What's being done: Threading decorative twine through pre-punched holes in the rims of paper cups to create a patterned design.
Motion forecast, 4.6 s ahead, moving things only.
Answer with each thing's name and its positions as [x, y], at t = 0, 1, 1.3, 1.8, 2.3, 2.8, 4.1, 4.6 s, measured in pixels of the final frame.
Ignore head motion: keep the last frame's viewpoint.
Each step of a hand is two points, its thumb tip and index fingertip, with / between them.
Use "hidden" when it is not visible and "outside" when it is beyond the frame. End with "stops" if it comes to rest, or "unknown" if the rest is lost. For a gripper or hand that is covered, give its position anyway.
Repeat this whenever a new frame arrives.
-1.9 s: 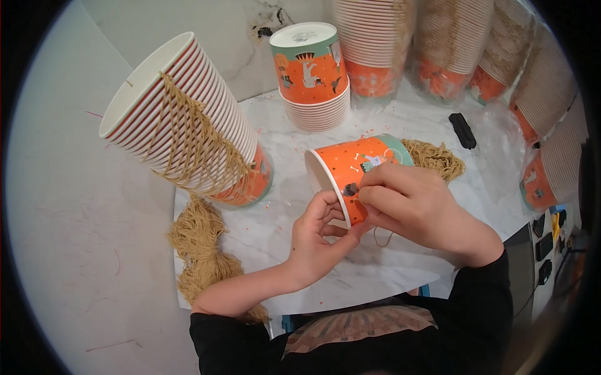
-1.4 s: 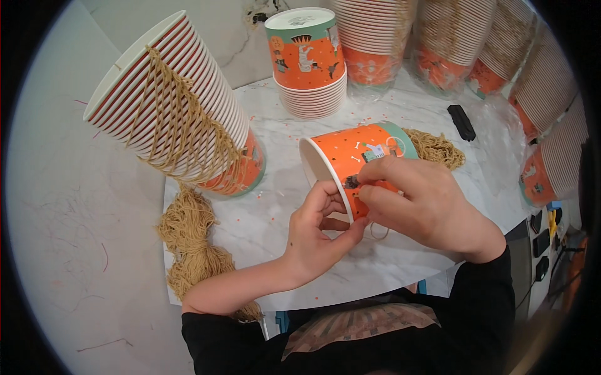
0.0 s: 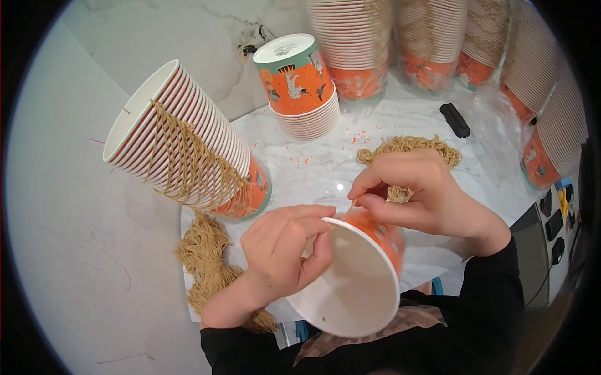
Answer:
orange and green paper cup: [349, 272] [355, 273] [358, 268] [360, 267] [358, 264] [359, 256] [353, 263] [356, 266]
strand of tan twine: [352, 205] [316, 225] [302, 217] [319, 216] [316, 210] [315, 198] [318, 206] [321, 211]
left hand: [322, 230]/[321, 225] [313, 219]/[329, 189] [282, 235]/[272, 229] [318, 218]/[326, 204] [308, 218]/[307, 218] [309, 214]/[303, 211] [310, 206]/[317, 200] [313, 207]/[317, 205]
right hand: [368, 205]/[364, 195] [333, 223]/[327, 219] [334, 219]/[330, 212] [334, 221]/[329, 214] [331, 212]/[331, 208] [336, 187]/[338, 184] [335, 202]/[334, 193] [331, 212]/[331, 200]

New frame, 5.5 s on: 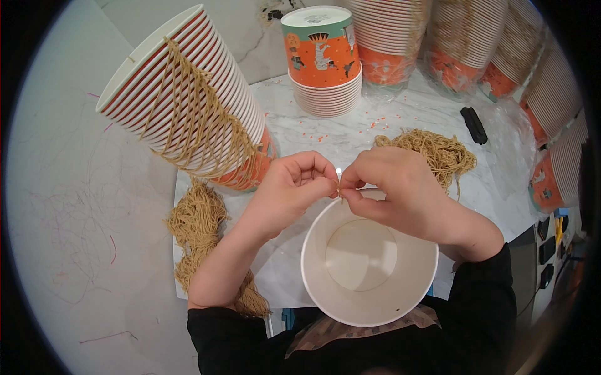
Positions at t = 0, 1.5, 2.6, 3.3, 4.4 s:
orange and green paper cup: [370, 260] [373, 245] [377, 249] [378, 251] [374, 255]
strand of tan twine: [339, 192] [352, 168] [353, 173] [355, 177] [348, 183]
left hand: [333, 186]/[336, 184] [344, 167]/[346, 161] [349, 174]/[339, 168] [347, 184]/[346, 181] [344, 169]/[346, 178]
right hand: [349, 196]/[357, 188] [362, 165]/[359, 159] [362, 180]/[365, 169] [363, 176]/[363, 174] [355, 189]/[361, 177]

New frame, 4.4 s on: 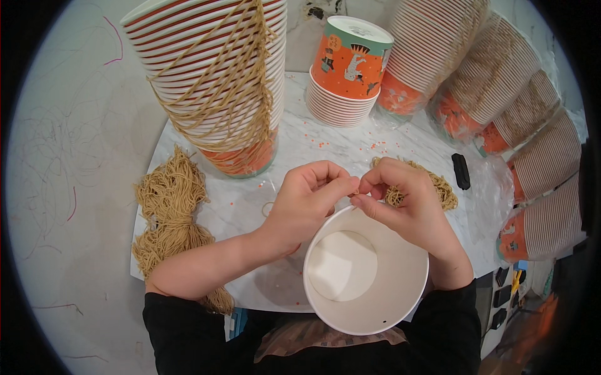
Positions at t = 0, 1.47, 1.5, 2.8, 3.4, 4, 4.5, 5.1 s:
orange and green paper cup: [365, 269] [363, 278] [363, 278] [346, 278] [345, 277] [341, 275] [331, 285] [346, 266]
strand of tan twine: [355, 194] [341, 204] [341, 204] [350, 201] [347, 202] [335, 179] [333, 204] [373, 162]
left hand: [355, 179]/[354, 189] [332, 194]/[330, 193] [332, 193]/[329, 192] [346, 184]/[343, 180] [343, 178]/[343, 158] [324, 148]/[317, 134] [334, 162]/[327, 147] [333, 207]/[333, 197]
right hand: [359, 202]/[368, 192] [360, 215]/[368, 208] [361, 215]/[368, 208] [355, 201]/[356, 198] [348, 190]/[345, 193] [348, 198]/[341, 200] [337, 192]/[325, 205] [420, 121]/[412, 125]

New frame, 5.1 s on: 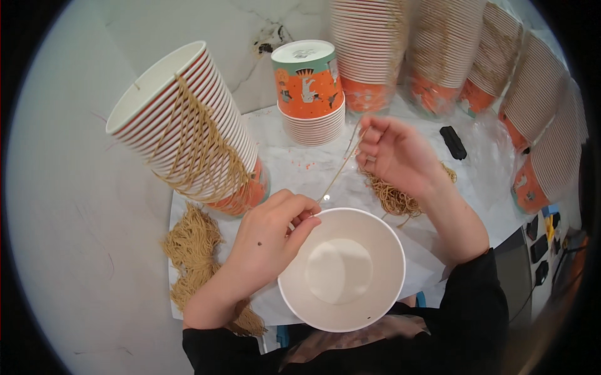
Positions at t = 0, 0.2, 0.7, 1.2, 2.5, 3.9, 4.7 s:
orange and green paper cup: [341, 269] [338, 266] [304, 241] [308, 244] [302, 235] [333, 214] [327, 223]
strand of tan twine: [339, 172] [364, 150] [353, 134] [335, 223] [357, 175] [329, 219] [325, 216]
left hand: [315, 221]/[313, 212] [311, 219]/[308, 211] [270, 199]/[266, 190] [324, 233]/[326, 198] [329, 303]/[340, 268] [326, 245]/[320, 188] [315, 223]/[321, 200]
right hand: [374, 117]/[366, 124] [429, 78]/[421, 78] [444, 73]/[441, 81] [353, 231]/[354, 238] [366, 180]/[369, 173] [347, 232]/[359, 221] [348, 220]/[344, 212]

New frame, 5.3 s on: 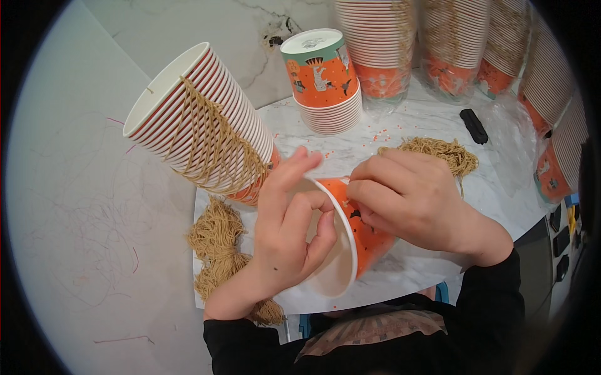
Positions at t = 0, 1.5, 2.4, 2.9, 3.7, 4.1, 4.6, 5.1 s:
orange and green paper cup: [344, 234] [366, 267] stops
strand of tan twine: [346, 180] [329, 209] [333, 204] [333, 197] [330, 201] [333, 201] [324, 196] [327, 204]
left hand: [323, 208]/[324, 199] [322, 211]/[322, 201] [322, 217]/[320, 207] [322, 211]/[318, 200] [327, 206]/[327, 189] [329, 203]/[333, 192] [305, 216]/[304, 206] [320, 212]/[313, 207]
right hand: [365, 200]/[371, 194] [348, 214]/[344, 209] [340, 203]/[343, 201] [346, 192]/[346, 189] [341, 202]/[339, 191] [338, 203]/[342, 191] [344, 200]/[342, 189] [343, 207]/[343, 196]

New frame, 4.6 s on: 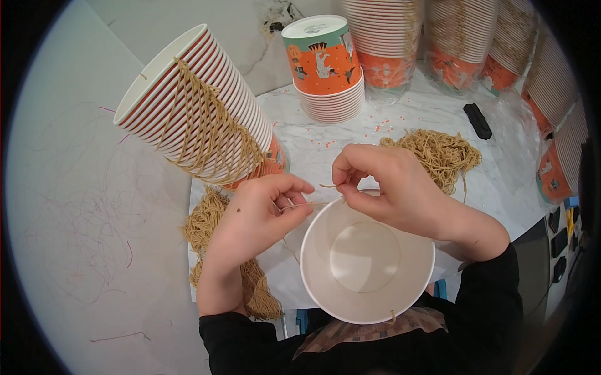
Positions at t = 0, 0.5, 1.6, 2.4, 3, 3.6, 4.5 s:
orange and green paper cup: [368, 258] [368, 262] [370, 268] [370, 270] [371, 271] [366, 262] [365, 253]
strand of tan twine: [327, 187] [330, 196] [339, 200] [339, 197] [339, 196] [343, 187] [347, 179]
left hand: [306, 207]/[305, 197] [323, 204]/[315, 199] [328, 190]/[329, 189] [331, 189]/[332, 190] [335, 196]/[338, 194] [336, 185]/[339, 180] [340, 173]/[343, 166]
right hand: [348, 192]/[347, 180] [348, 199]/[348, 187] [338, 221]/[338, 186] [346, 209]/[356, 198] [354, 208]/[356, 195] [356, 195]/[359, 188] [355, 180]/[359, 171]

